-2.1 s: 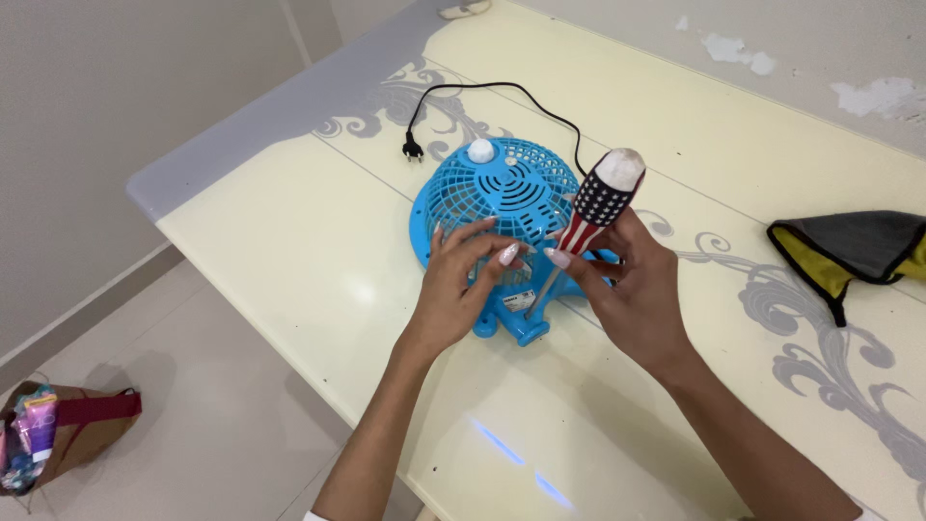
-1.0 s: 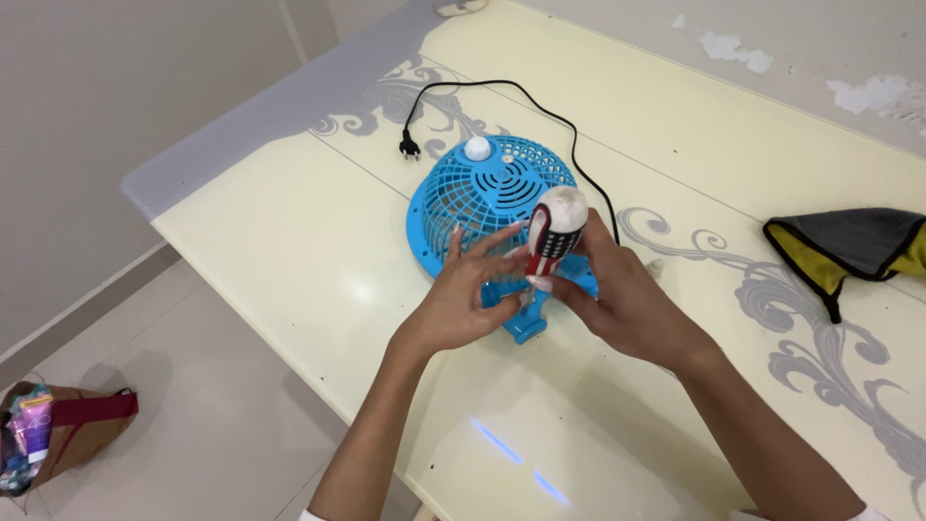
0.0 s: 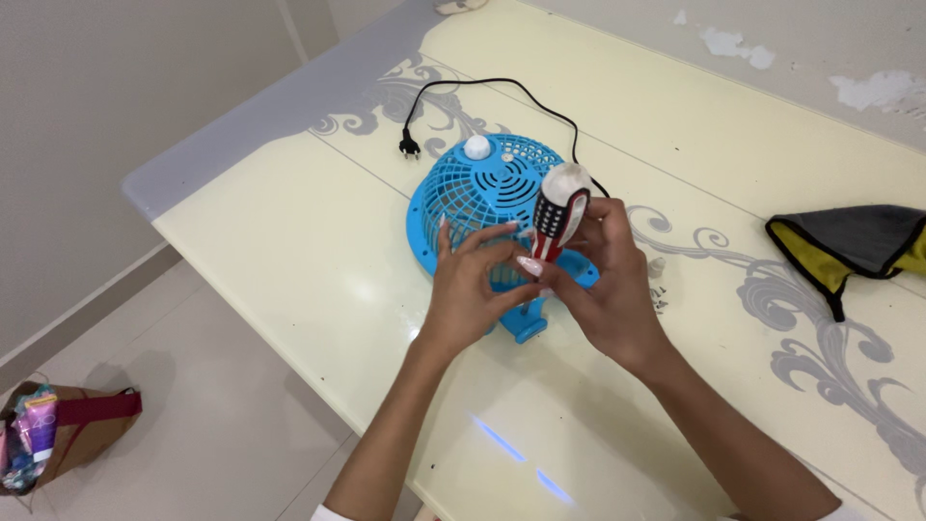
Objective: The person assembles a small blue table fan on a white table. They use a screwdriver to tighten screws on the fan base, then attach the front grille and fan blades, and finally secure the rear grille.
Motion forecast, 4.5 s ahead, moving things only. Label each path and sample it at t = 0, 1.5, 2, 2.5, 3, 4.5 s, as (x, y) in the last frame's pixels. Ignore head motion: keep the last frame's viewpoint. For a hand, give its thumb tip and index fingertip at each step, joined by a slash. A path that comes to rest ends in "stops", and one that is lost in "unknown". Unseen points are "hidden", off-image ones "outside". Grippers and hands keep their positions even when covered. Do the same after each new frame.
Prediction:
screwdriver with American flag handle: (553, 226) (548, 230) (551, 232) (549, 233) (570, 224) (561, 254)
left hand: (542, 296)/(530, 271) (532, 291)/(529, 281) (533, 299)/(532, 283) (534, 295)/(525, 283) (541, 305)/(531, 268) (522, 324)/(529, 301)
right hand: (530, 262)/(564, 212) (535, 279)/(541, 238) (539, 274)/(540, 230) (531, 277)/(546, 246) (545, 274)/(556, 249) (542, 299)/(539, 268)

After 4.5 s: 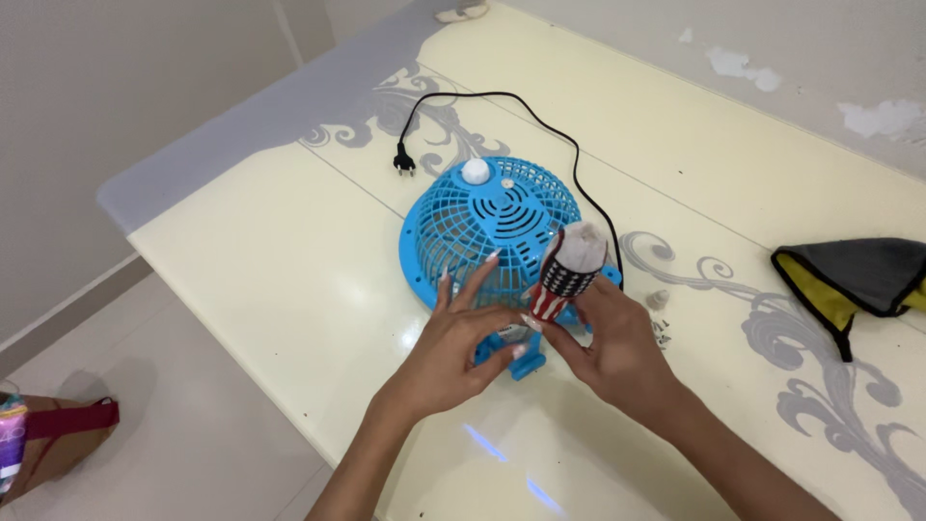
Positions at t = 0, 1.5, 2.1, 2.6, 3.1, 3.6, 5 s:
screwdriver with American flag handle: (564, 279) (557, 255) (553, 253) (552, 245) (568, 260) (548, 249) (545, 246)
left hand: (521, 352)/(529, 327) (531, 322)/(535, 308) (537, 322)/(521, 313) (528, 317)/(531, 301) (537, 319)/(525, 311) (528, 321)/(529, 311) (532, 314)/(521, 302)
right hand: (543, 326)/(541, 295) (543, 307)/(529, 261) (543, 301)/(543, 270) (551, 296)/(535, 267) (533, 308)/(551, 259) (549, 302)/(552, 260) (529, 305)/(544, 259)

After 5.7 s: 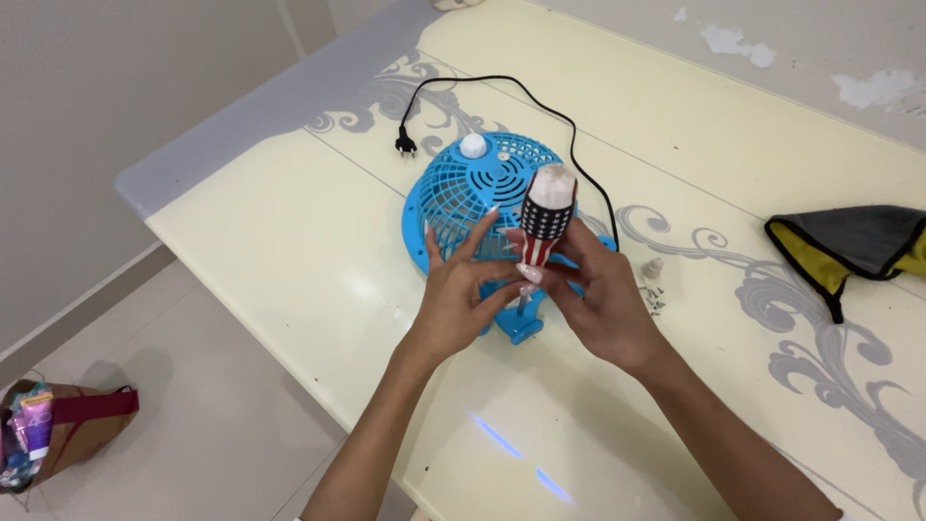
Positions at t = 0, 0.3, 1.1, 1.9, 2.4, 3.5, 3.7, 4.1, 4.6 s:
screwdriver with American flag handle: (544, 226) (540, 225) (546, 215) (568, 231) (543, 220) (610, 175) (624, 172) (594, 203) (592, 209)
left hand: (524, 292)/(530, 282) (528, 291)/(525, 280) (518, 286)/(524, 278) (539, 299)/(529, 265) (531, 292)/(526, 284) (505, 265)/(511, 259) (493, 262)/(507, 254) (490, 263)/(505, 243) (486, 261)/(506, 244)
right hand: (532, 270)/(527, 223) (532, 271)/(527, 237) (535, 264)/(533, 227) (527, 266)/(556, 216) (542, 259)/(557, 210) (561, 234)/(584, 177) (567, 230)/(589, 182) (555, 255)/(568, 202) (549, 258)/(563, 208)

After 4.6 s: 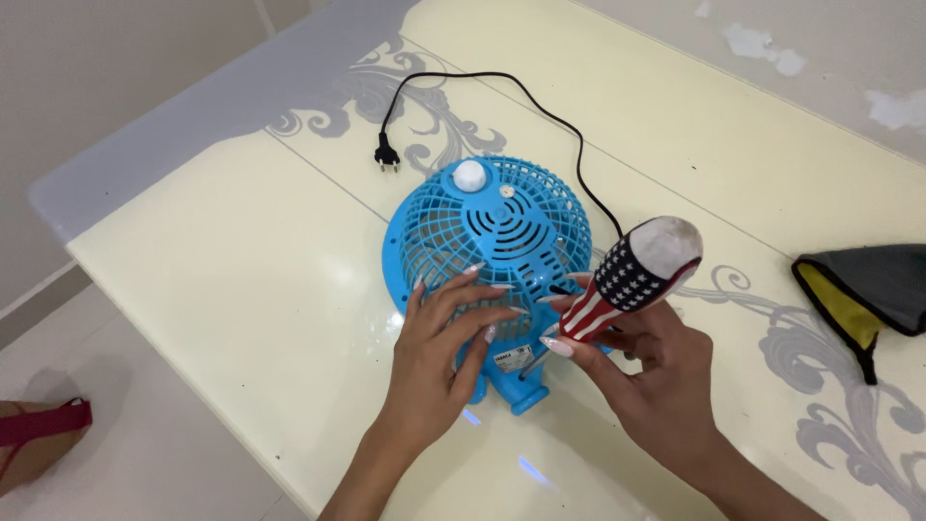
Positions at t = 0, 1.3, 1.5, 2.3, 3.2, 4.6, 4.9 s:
screwdriver with American flag handle: (619, 285) (586, 322) (591, 340) (593, 328) (582, 337) (576, 313) (575, 310)
left hand: (485, 334)/(509, 316) (542, 388)/(535, 371) (533, 376)/(522, 374) (536, 375)/(542, 362) (535, 380)/(534, 366) (540, 361)/(544, 351) (540, 371)/(537, 340)
right hand: (564, 342)/(582, 280) (540, 359)/(569, 328) (524, 354)/(568, 337) (539, 372)/(567, 323) (562, 396)/(542, 337) (556, 376)/(538, 311) (519, 343)/(583, 311)

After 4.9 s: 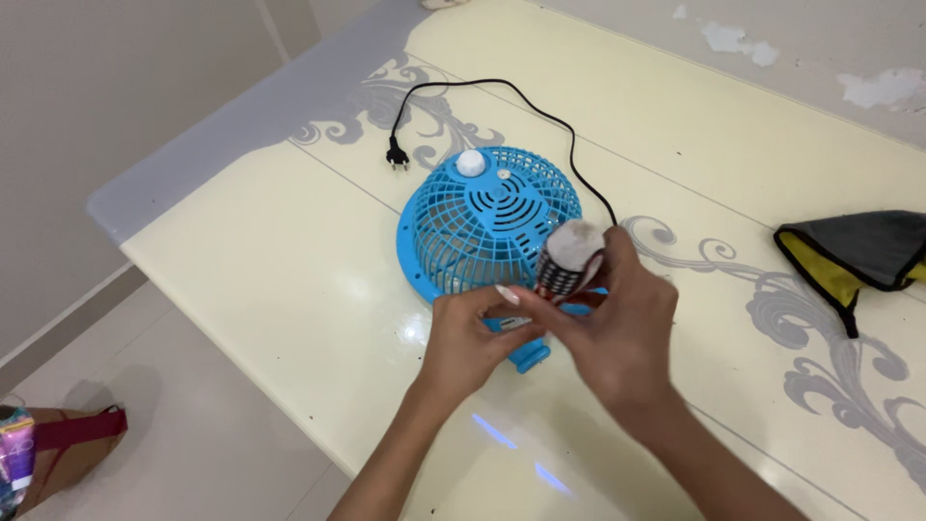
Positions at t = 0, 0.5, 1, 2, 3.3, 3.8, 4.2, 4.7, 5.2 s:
screwdriver with American flag handle: (566, 263) (566, 262) (564, 262) (569, 260) (547, 261) (554, 260) (558, 268) (546, 267) (555, 266)
right hand: (515, 289)/(571, 261) (552, 308)/(531, 259) (522, 287)/(587, 277) (526, 324)/(563, 310) (562, 302)/(513, 239) (539, 307)/(574, 251) (539, 319)/(539, 274) (547, 318)/(525, 277) (520, 304)/(559, 258)

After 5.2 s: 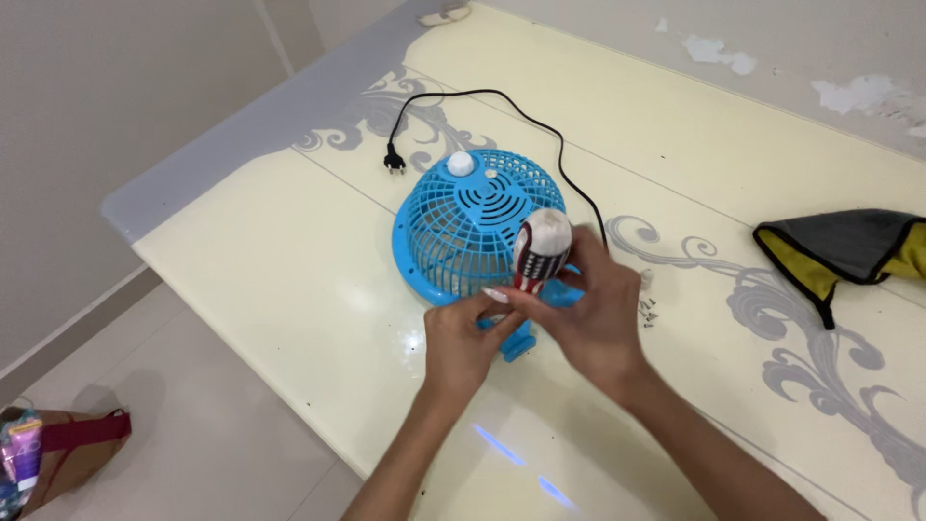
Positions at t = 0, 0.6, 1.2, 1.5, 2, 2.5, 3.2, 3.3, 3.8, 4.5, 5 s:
screwdriver with American flag handle: (538, 256) (536, 256) (537, 257) (530, 257) (542, 248) (539, 250) (544, 243) (539, 237) (551, 244) (535, 247) (553, 254)
left hand: (518, 310)/(508, 292) (517, 314)/(521, 303) (520, 308)/(509, 294) (514, 316)/(522, 299) (522, 307)/(520, 293) (525, 310)/(519, 293) (520, 306)/(523, 290) (524, 302)/(520, 285) (526, 309)/(518, 287) (520, 307)/(521, 296) (530, 312)/(526, 273)
right hand: (504, 290)/(541, 248) (540, 297)/(510, 264) (510, 295)/(529, 256) (531, 306)/(514, 251) (539, 300)/(529, 252) (507, 298)/(521, 249) (538, 294)/(521, 256) (530, 303)/(538, 240) (521, 290)/(543, 262) (527, 301)/(520, 277) (518, 300)/(517, 257)

